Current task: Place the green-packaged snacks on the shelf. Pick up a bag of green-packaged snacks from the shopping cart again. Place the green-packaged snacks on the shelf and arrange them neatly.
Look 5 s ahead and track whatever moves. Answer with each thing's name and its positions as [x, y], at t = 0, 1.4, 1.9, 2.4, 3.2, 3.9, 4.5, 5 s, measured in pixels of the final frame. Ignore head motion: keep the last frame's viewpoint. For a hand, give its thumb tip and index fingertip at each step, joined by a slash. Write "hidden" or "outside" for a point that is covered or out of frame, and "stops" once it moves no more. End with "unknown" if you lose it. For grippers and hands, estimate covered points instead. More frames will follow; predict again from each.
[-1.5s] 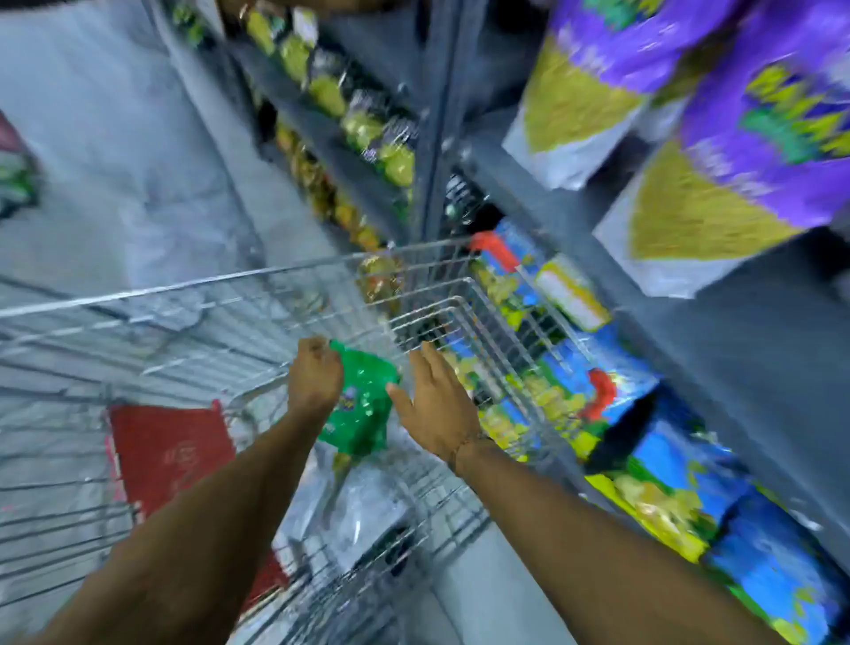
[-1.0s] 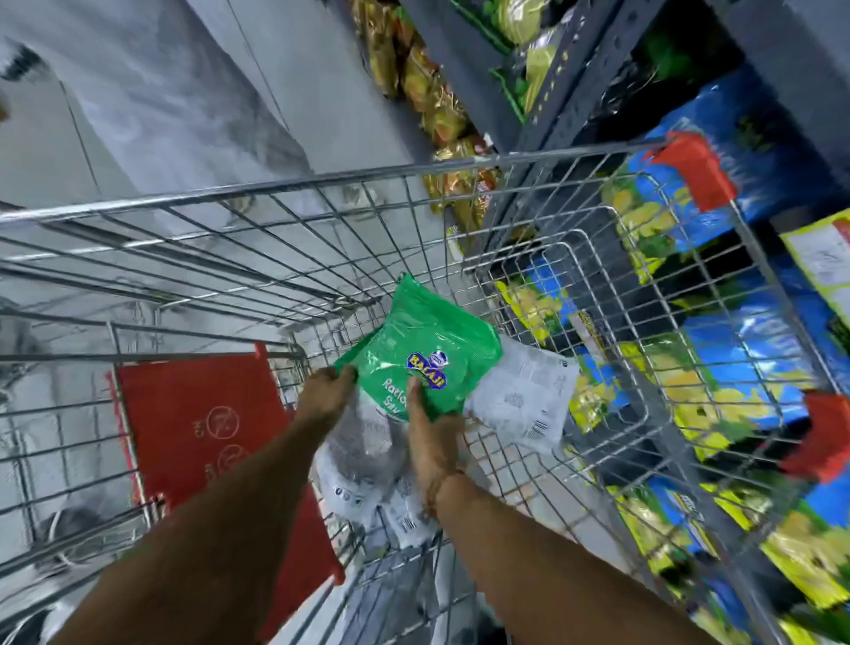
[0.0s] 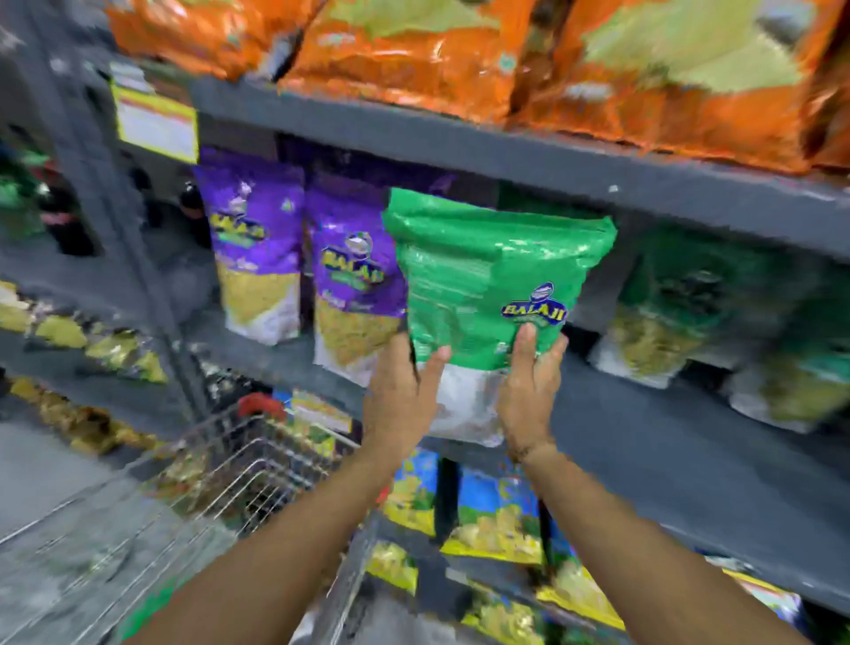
green Balaji Ratlami Sev snack bag: [483, 309] [507, 322] stops
green Balaji Ratlami Sev snack bag: [150, 609] [150, 609] [170, 638] [178, 563] [717, 384] [723, 404] [712, 378] [694, 375]
left hand: [447, 348]/[427, 347] [372, 381]/[393, 385] outside [207, 564]/[218, 583] [607, 393]/[593, 371] [638, 356]/[656, 367] [632, 375]/[638, 384] [289, 450]/[302, 450]
right hand: [529, 328]/[543, 316] [461, 404]/[451, 416] [215, 570]/[226, 566] [245, 518]/[248, 531] [720, 444]/[713, 435] [819, 437]/[773, 449] [757, 417]/[718, 401] [410, 433]/[397, 457]

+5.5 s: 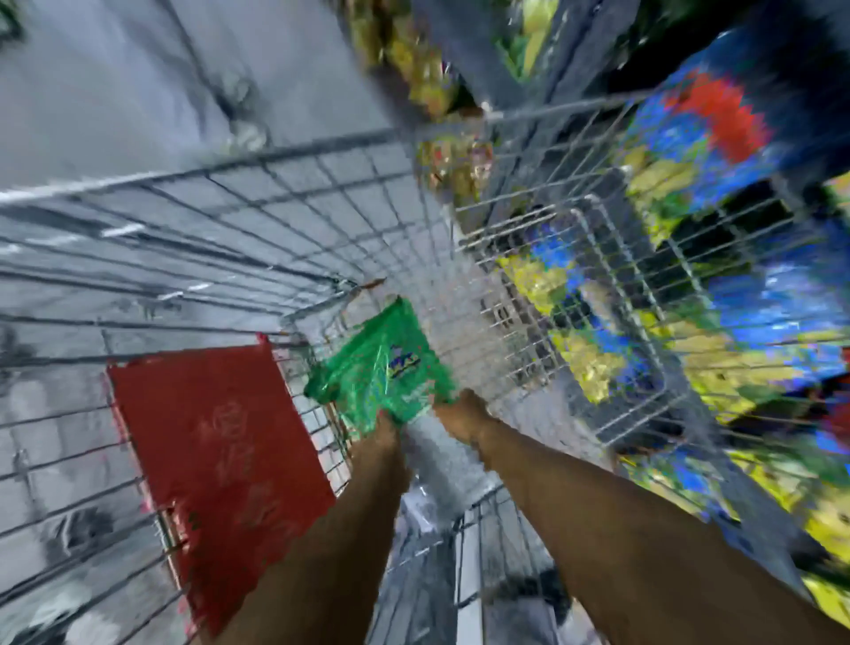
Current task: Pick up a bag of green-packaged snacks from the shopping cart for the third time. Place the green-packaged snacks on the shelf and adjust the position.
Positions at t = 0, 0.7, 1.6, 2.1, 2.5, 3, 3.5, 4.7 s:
left hand: [381, 418]/[385, 429] outside/[786, 313] unknown
right hand: [428, 399]/[448, 402] outside unknown

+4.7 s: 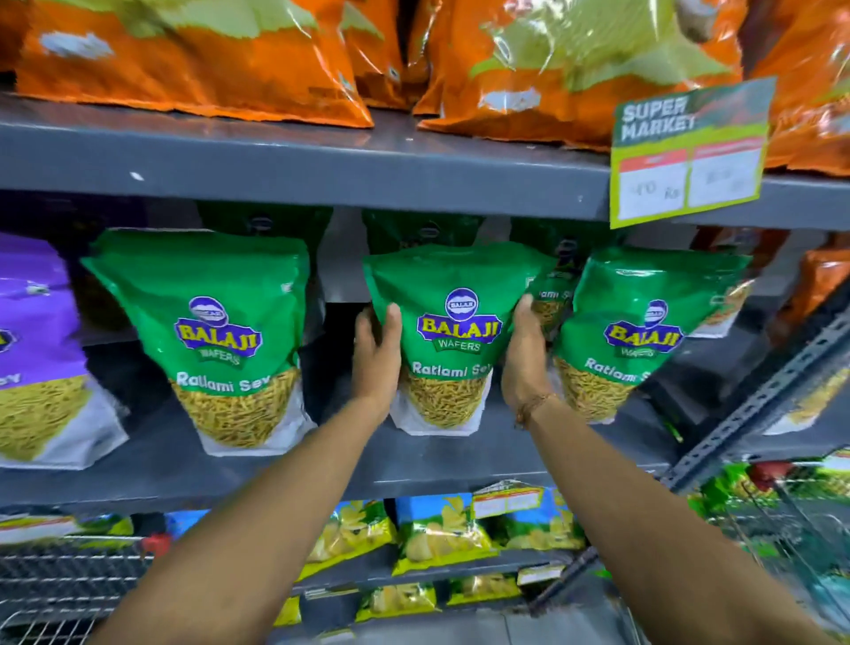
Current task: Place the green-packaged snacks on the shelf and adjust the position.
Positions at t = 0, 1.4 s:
left hand: [403, 317]/[398, 316] [613, 356]/[582, 361]
right hand: [509, 301]/[485, 305] [693, 341]/[629, 349]

